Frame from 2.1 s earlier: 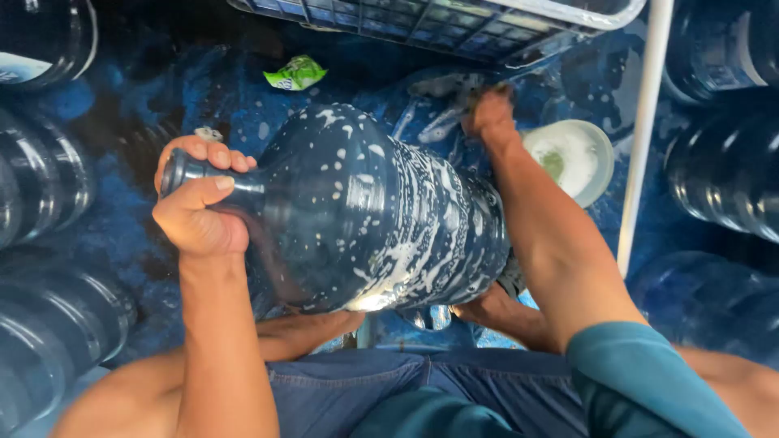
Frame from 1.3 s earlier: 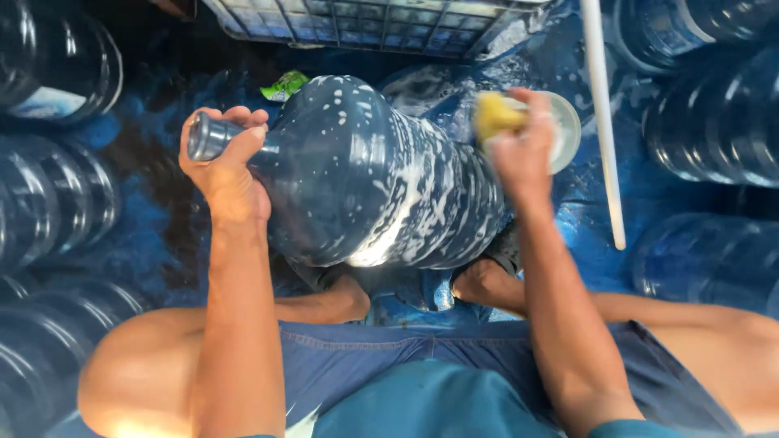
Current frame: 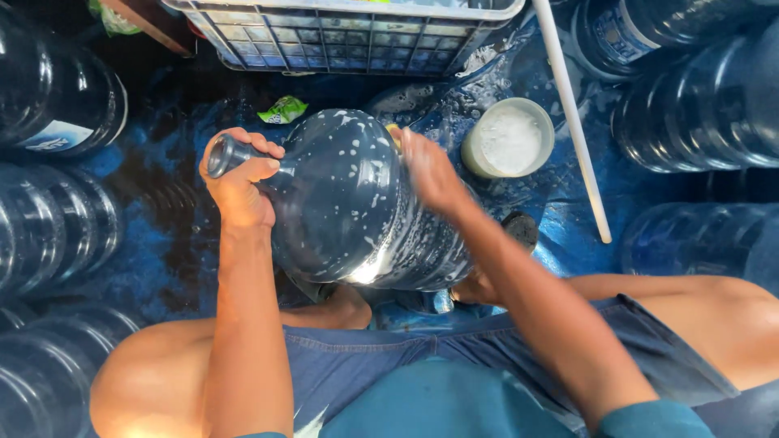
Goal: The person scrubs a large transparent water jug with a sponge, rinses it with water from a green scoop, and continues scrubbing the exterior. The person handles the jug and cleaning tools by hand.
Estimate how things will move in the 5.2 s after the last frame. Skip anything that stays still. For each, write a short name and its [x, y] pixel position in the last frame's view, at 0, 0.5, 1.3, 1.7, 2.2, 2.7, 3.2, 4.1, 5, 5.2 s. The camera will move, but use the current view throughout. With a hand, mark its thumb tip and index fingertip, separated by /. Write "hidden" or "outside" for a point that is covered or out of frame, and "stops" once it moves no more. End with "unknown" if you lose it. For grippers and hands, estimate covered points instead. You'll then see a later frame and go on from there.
large transparent water jug: [353, 201] [351, 190] [338, 192] [357, 186] [339, 187] [352, 198] [347, 193] [347, 170] [339, 179] [331, 185]
yellow scrubbing sponge: [396, 135] [440, 188] [446, 181] [447, 150] [457, 168] [437, 168] hidden hidden [477, 118] [430, 154]
left hand: [280, 168]/[245, 141] [236, 160]/[206, 148] [232, 133]/[204, 127] [254, 171]/[228, 139] [215, 135]/[191, 131] [244, 151]/[221, 132] [229, 206]/[208, 168] [212, 154]/[188, 118] [205, 170]/[180, 148] [188, 153]/[164, 163]
right hand: [411, 155]/[393, 134] [425, 225]/[439, 189] [435, 208]/[433, 186] [438, 165]/[432, 149] [440, 203]/[451, 171] [435, 157]/[430, 178] [459, 173]/[452, 168] [431, 159]/[431, 131] [484, 136]/[476, 102] [416, 178]/[423, 141]

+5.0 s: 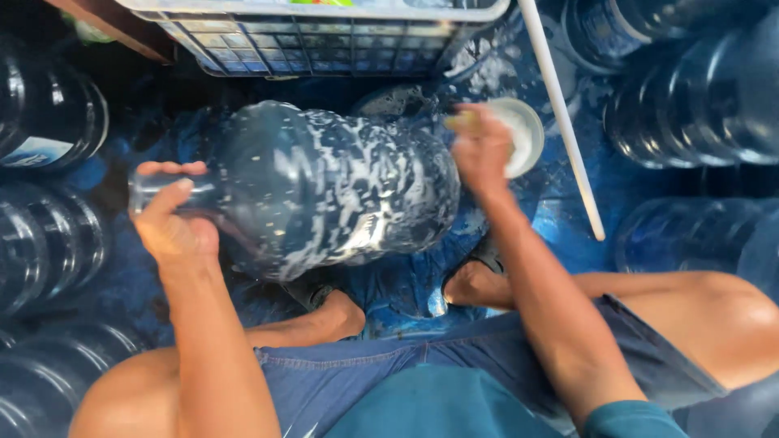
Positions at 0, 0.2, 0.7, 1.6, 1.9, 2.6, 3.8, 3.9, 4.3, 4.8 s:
large transparent water jug: [323, 192] [316, 197] [333, 212] [338, 209] [317, 196] [349, 203] [453, 179] [464, 187] [421, 196] [423, 192]
yellow scrubbing sponge: [463, 123] [414, 163] hidden hidden [428, 156] hidden hidden hidden [522, 112] [410, 189]
left hand: [181, 192]/[154, 170] [163, 174]/[141, 184] [208, 188]/[178, 170] [202, 182]/[182, 171] [177, 178]/[171, 181] [283, 189]/[250, 159] [205, 214]/[220, 206] [241, 211]/[260, 203] [269, 150]/[273, 119] [324, 145]/[330, 109]
right hand: [469, 141]/[460, 107] [401, 188]/[406, 151] [371, 160]/[362, 141] [406, 156]/[396, 147] [424, 179]/[422, 150] [365, 110]/[347, 125] [578, 103]/[562, 93] [559, 114]/[552, 94] [509, 124]/[517, 66] [430, 266]/[379, 218]

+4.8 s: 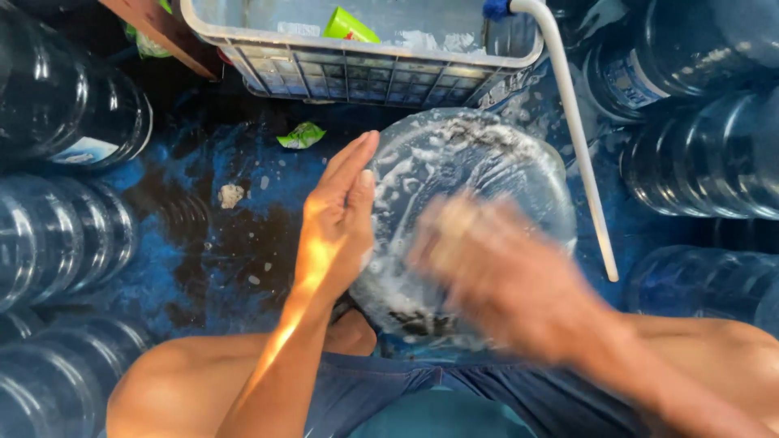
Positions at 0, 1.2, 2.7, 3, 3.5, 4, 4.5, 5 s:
large transparent water jug: [460, 229] [441, 226] [457, 228] [479, 234] [455, 214] [449, 178] [397, 184] [333, 161]
yellow scrubbing sponge: [448, 225] [496, 250] hidden hidden [466, 158] [482, 146] [530, 149] [519, 133]
left hand: [370, 178]/[378, 144] [345, 182]/[360, 145] [480, 335]/[489, 290] [487, 331]/[498, 289] [386, 247]/[414, 199] [400, 214]/[412, 171] [377, 253]/[350, 240] [340, 214]/[285, 140]
right hand: [461, 301]/[418, 252] [489, 270]/[477, 215] [490, 92]/[498, 122] [375, 235]/[407, 231] [453, 206]/[434, 155] [446, 188]/[446, 154] [525, 160]/[525, 134] [531, 128]/[526, 127]

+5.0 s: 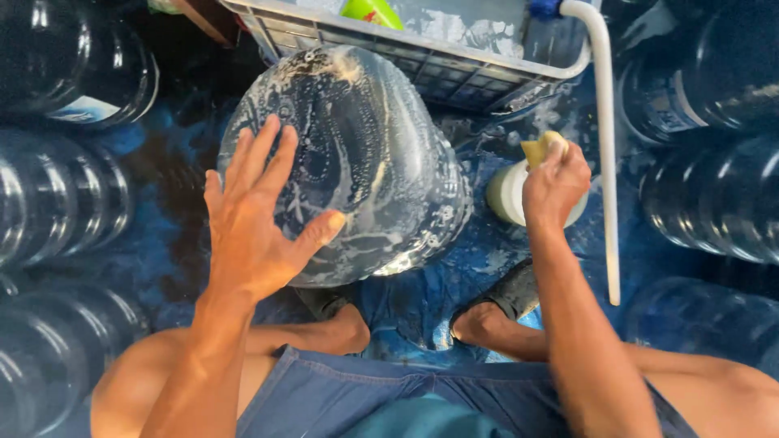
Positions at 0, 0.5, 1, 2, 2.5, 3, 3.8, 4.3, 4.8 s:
large transparent water jug: [343, 164] [348, 145] [351, 140] [361, 156] [374, 180] [359, 173] [401, 151] [410, 155] [407, 153]
yellow scrubbing sponge: [543, 150] [536, 170] [464, 184] [454, 239] [542, 154] hidden hidden [542, 199] [542, 199]
green plastic scoop: [371, 13] [371, 13] [371, 13] [371, 13] [371, 13] outside outside [559, 19] [577, 24]
left hand: [344, 222]/[293, 136] [371, 185]/[302, 114] [393, 158]/[306, 102] [414, 175]/[330, 121] [391, 223]/[358, 158] [380, 253]/[290, 119] [367, 153]/[325, 95] [355, 149]/[299, 96] [337, 148]/[301, 102]
right hand: [557, 147]/[551, 144] [549, 168]/[539, 166] [449, 223]/[465, 195] [446, 249]/[447, 255] [548, 157]/[548, 143] outside/[322, 2] [463, 3]/outside [558, 52]/outside [548, 73]/outside

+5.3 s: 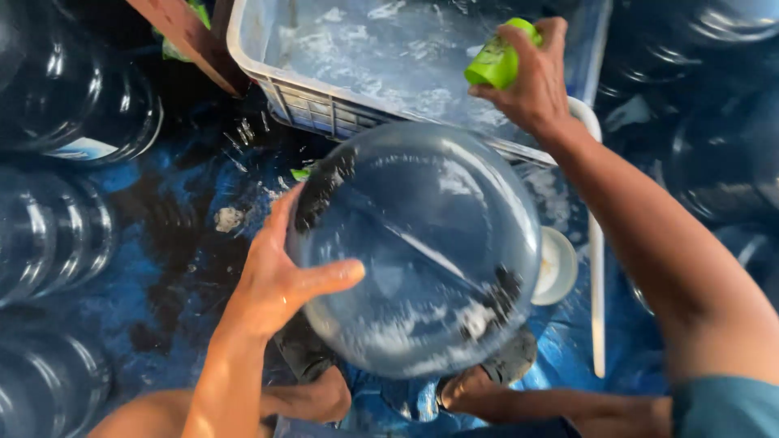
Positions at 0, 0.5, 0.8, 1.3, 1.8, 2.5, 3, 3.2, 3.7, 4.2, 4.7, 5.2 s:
large transparent water jug: [414, 249] [417, 249] [447, 241] [447, 225] [444, 209] [397, 241] [434, 216] [448, 202] [439, 206] [449, 217] [453, 212] [449, 251]
green plastic scoop: [500, 57] [450, 96] [570, 115] [663, 280] [706, 292] [480, 62] [543, 95] [624, 139] [655, 210] [669, 241] [670, 246] [591, 162]
left hand: [353, 272]/[319, 184] [360, 254]/[308, 164] [380, 223]/[339, 172] [386, 217]/[334, 170] [378, 211]/[336, 183] [333, 253]/[293, 188] [370, 228]/[321, 192] [393, 210]/[339, 158] [382, 209]/[348, 163] [381, 210]/[374, 173] [383, 214]/[326, 164] [363, 233]/[353, 189]
right hand: [479, 92]/[501, 30] [464, 109]/[448, 84] [578, 128]/[580, 63] [598, 207]/[667, 146] [569, 200]/[678, 178] [480, 98]/[469, 51] [553, 111]/[545, 57] [620, 151]/[645, 85] [617, 187]/[692, 142] [620, 203]/[729, 173] [585, 196]/[677, 207] [586, 153]/[658, 138]

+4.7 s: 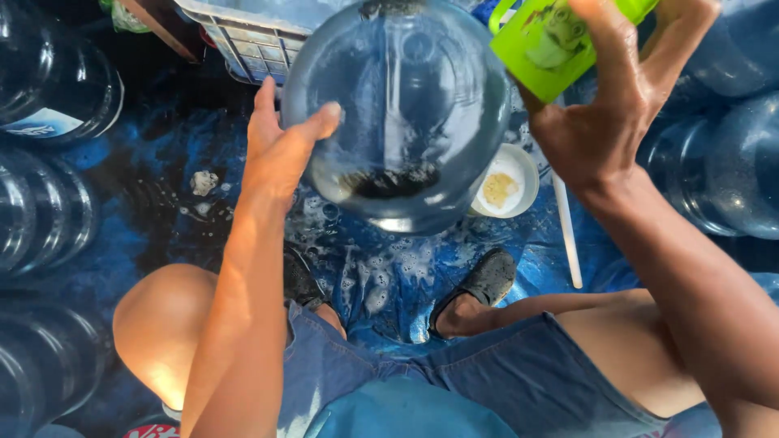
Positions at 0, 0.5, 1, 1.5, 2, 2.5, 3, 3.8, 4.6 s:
large transparent water jug: [396, 112] [397, 145] [383, 141] [366, 132] [366, 106] [379, 120] [388, 121] [360, 119] [369, 129]
yellow scrubbing sponge: [497, 187] hidden hidden hidden hidden hidden [540, 146] [477, 161] [478, 170]
green plastic scoop: [562, 36] [502, 14] [472, 15] outside outside outside hidden hidden hidden
left hand: [327, 114]/[266, 84] [309, 132]/[296, 99] [312, 129]/[273, 69] [284, 123]/[257, 69] [289, 92]/[267, 45] [302, 110]/[274, 69] [336, 155]/[328, 109] [392, 194]/[393, 133] [402, 208]/[408, 149]
right hand: [501, 48]/[565, 8] [500, 18]/outside outside/[490, 3] [476, 143]/[495, 153] [460, 129]/[468, 128] [515, 150]/[517, 138] [530, 154]/[541, 135] [442, 188]/[450, 149] [447, 199]/[457, 160]

